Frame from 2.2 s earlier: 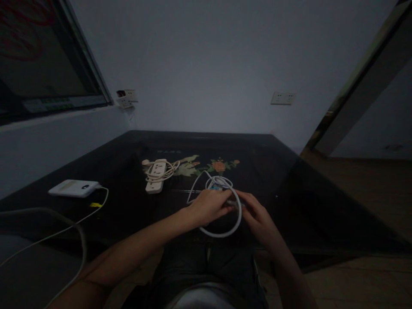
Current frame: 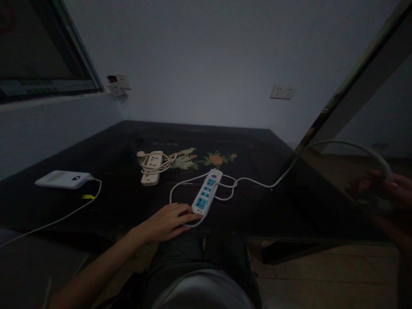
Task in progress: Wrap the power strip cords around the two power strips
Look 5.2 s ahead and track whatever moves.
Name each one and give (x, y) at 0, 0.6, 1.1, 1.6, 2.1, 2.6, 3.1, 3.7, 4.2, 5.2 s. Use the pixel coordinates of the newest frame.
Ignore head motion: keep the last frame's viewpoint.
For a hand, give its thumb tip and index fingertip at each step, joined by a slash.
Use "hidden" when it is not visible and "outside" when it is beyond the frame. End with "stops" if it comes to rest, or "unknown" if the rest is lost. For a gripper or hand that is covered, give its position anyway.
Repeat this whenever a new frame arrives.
left hand: (187, 227)/(202, 217) (193, 207)/(202, 199) (219, 191)/(221, 185) (222, 187)/(222, 186) (228, 189)/(234, 188) (230, 192)/(231, 193) (229, 207)/(232, 207) (219, 211)/(216, 209) (190, 222)/(191, 220) (202, 211)/(209, 228)
right hand: (378, 180)/(356, 173) (280, 173)/(288, 151) (249, 168)/(251, 167) (233, 171)/(236, 169) (229, 183)/(224, 178) (230, 186)/(223, 185) (264, 179)/(265, 174) (245, 163)/(241, 161) (233, 167)/(228, 165) (241, 175)/(239, 172)

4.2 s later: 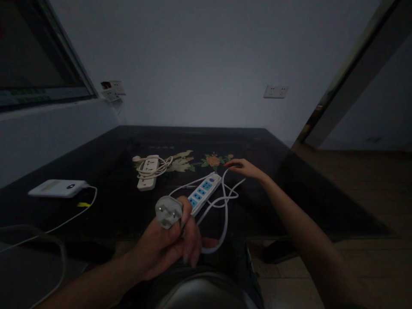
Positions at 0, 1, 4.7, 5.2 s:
left hand: (181, 227)/(183, 224) (197, 214)/(204, 231) unknown
right hand: (229, 168)/(225, 166) (237, 175)/(236, 173) (219, 218)/(218, 219) (242, 214)/(235, 223)

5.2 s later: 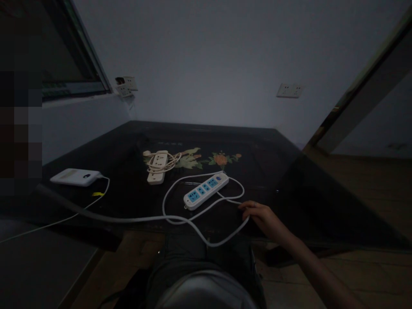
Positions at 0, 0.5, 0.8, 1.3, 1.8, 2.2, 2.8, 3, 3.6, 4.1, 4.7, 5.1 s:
white power strip with blue sockets and cord: (206, 191) (206, 190) (207, 192) (197, 189) (208, 189) (210, 188) (211, 187) (211, 189) (206, 182) (208, 183) (204, 186) (205, 186)
right hand: (249, 214)/(242, 222) (253, 211)/(241, 216) (244, 200)/(235, 199) (214, 211)/(212, 199) (256, 176)/(255, 180) (258, 175)/(260, 180) (256, 175)/(258, 171) (256, 171)/(257, 170) (237, 206)/(237, 204) (251, 206)/(249, 212) (259, 174)/(261, 176) (266, 121)/(268, 119)

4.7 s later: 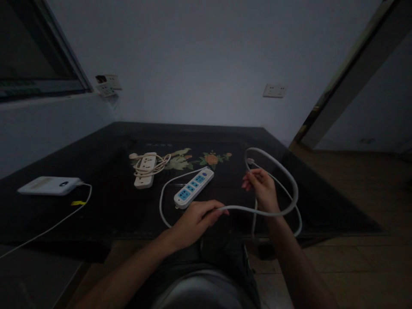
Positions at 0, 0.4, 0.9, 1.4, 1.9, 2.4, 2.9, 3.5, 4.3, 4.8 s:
left hand: (223, 210)/(227, 216) (210, 203)/(217, 210) (208, 194)/(215, 200) (159, 176)/(168, 180) (194, 194)/(200, 197) (218, 210)/(229, 197) (255, 189)/(252, 181) (266, 212)/(281, 213) (262, 210)/(267, 194) (245, 226)/(253, 216)
right hand: (247, 172)/(249, 174) (251, 121)/(253, 118) (297, 100)/(290, 106) (257, 167)/(255, 168) (244, 200)/(243, 202) (275, 172)/(279, 170) (269, 173)/(272, 169) (269, 133)/(274, 132) (292, 102)/(294, 99) (247, 121)/(247, 123)

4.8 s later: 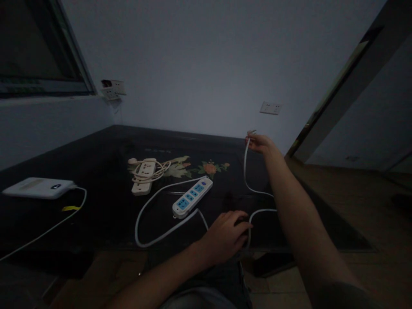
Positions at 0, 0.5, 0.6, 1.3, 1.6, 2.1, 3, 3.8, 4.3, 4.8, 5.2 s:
white power strip with blue sockets and cord: (192, 197) (193, 197) (194, 197) (193, 197) (194, 197) (193, 196) (198, 194) (195, 181) (188, 178) (202, 190) (205, 202)
left hand: (245, 239)/(253, 229) (237, 257)/(245, 249) (236, 255)/(242, 247) (228, 269)/(237, 256) (163, 274)/(179, 275) (153, 206)/(153, 198) (183, 198)/(182, 192) (194, 188)/(191, 179) (191, 184)/(187, 174) (198, 189)/(201, 186) (201, 200)/(203, 195)
right hand: (247, 135)/(248, 136) (209, 160)/(210, 158) (209, 162)/(210, 160) (207, 165)/(209, 162) (206, 164)/(205, 162) (156, 259)/(166, 244) (251, 227)/(246, 229) (269, 187)/(268, 197) (238, 172)/(235, 174) (202, 231)/(199, 233) (210, 237)/(205, 235)

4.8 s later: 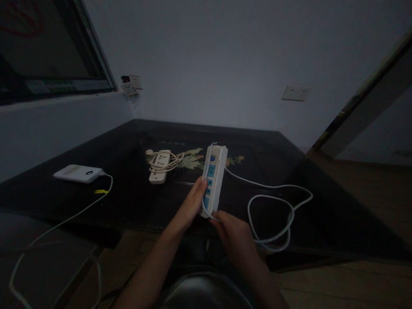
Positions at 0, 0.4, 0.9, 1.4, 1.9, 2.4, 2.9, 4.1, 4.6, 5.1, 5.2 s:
white power strip with blue sockets and cord: (214, 181) (216, 194) (215, 194) (218, 199) (219, 200) (218, 198) (214, 190) stops
left hand: (209, 180)/(213, 177) (212, 191)/(214, 186) (218, 198)/(208, 184) (216, 200)/(212, 185) (217, 199)/(220, 192) (216, 200)/(217, 190) (211, 193)/(211, 186) (210, 195)/(208, 193) (211, 197)/(207, 193) (214, 200)/(210, 197) (213, 199)/(210, 196)
right hand: (213, 221)/(210, 223) (221, 228)/(215, 226) (220, 225)/(217, 216) (223, 228)/(217, 219) (229, 224)/(219, 218) (230, 226)/(223, 217) (228, 224)/(221, 218) (239, 219)/(236, 218) (243, 213)/(240, 214) (247, 204)/(247, 205) (249, 205)/(249, 206)

